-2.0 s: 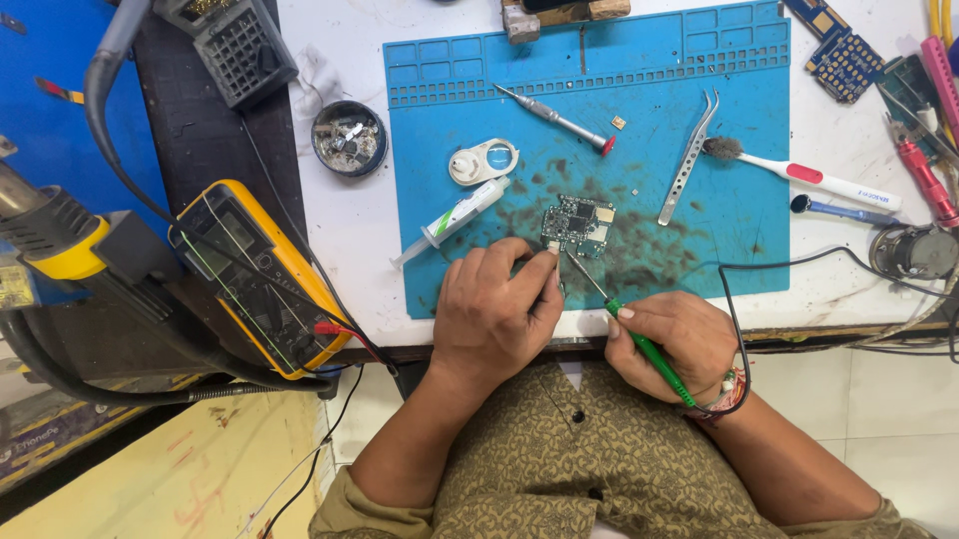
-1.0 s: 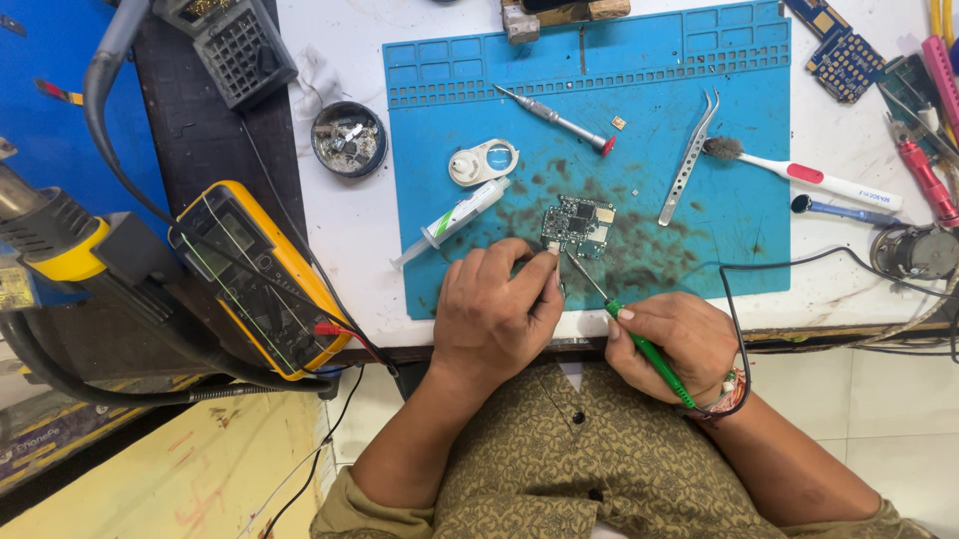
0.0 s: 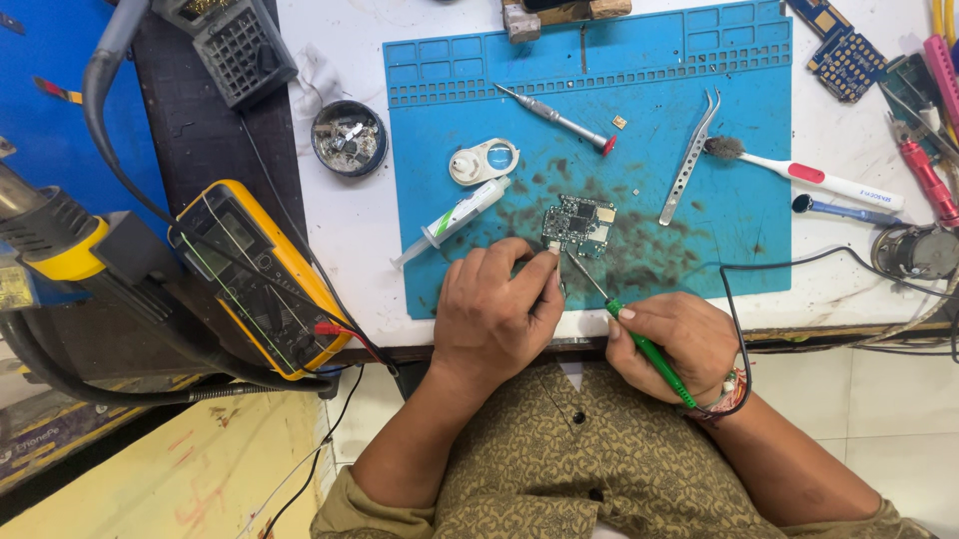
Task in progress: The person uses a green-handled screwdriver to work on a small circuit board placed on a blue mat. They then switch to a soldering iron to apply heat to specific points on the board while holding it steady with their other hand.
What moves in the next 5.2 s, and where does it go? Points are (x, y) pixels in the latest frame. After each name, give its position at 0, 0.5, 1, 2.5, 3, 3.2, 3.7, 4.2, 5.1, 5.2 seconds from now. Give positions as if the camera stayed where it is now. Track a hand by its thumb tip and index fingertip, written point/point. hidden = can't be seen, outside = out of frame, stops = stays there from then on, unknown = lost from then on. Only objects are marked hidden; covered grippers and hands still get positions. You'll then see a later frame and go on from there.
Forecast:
green-handled soldering iron: (632, 329) (631, 329) (631, 327) outside hidden hidden hidden hidden hidden hidden
curved metal tweezers: (691, 157) (691, 157) (691, 157) (691, 157) (691, 157) (691, 157) (691, 157) (691, 157) (752, 189) (740, 205)
white flux syringe: (457, 216) (457, 216) (457, 216) (457, 216) (457, 216) (457, 216) (457, 216) (457, 216) (513, 227) (520, 233)
left hand: (553, 278)/(551, 256) (553, 278)/(552, 256) (552, 277)/(551, 255) (563, 271)/(562, 248) (564, 267)/(563, 244) (561, 270)/(560, 247) (558, 270)/(557, 243) (559, 273)/(558, 247) (516, 237)/(502, 203) (525, 240)/(514, 206)
right hand: (617, 318)/(628, 311) (617, 317)/(625, 310) (616, 317)/(625, 309) outside unknown

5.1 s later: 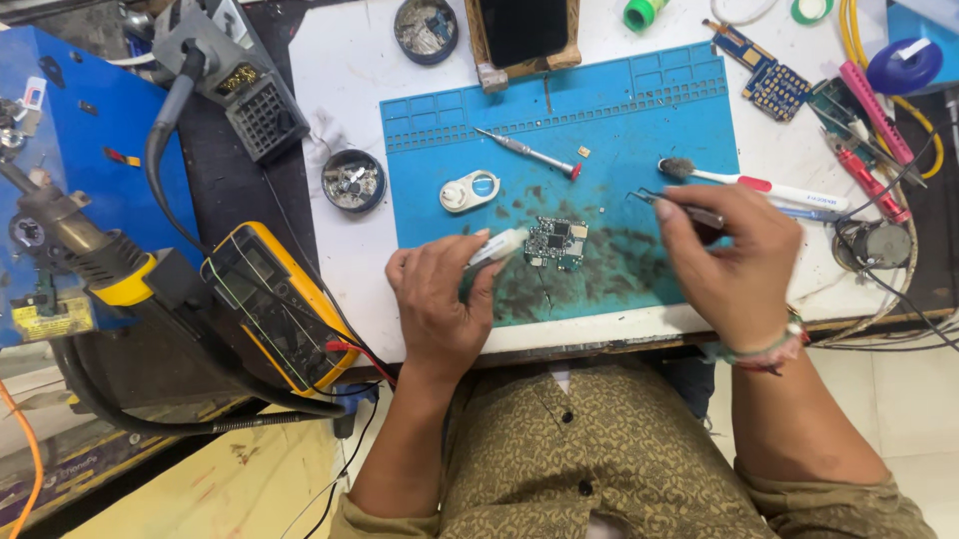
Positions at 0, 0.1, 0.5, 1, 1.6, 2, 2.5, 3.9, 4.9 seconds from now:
curved metal tweezers: (686, 211) (680, 225) (638, 231) (625, 234) (634, 232) (635, 246) (600, 284) (593, 303) (587, 304)
white flux syringe: (489, 253) (494, 258) (503, 258) (503, 259) (504, 259) (475, 241) (457, 237) stops
left hand: (495, 264)/(480, 235) (502, 266)/(490, 237) (505, 270)/(498, 241) (509, 268)/(499, 243) (507, 267)/(503, 241) (486, 253)/(469, 221) (539, 294)/(531, 268) stops
right hand: (664, 204)/(674, 198) (648, 213)/(658, 200) (618, 226)/(606, 216) (602, 234)/(594, 224) (610, 230)/(602, 228) (610, 248)/(606, 232) (585, 285)/(586, 270) (579, 299)/(576, 281) (580, 307)/(577, 290)

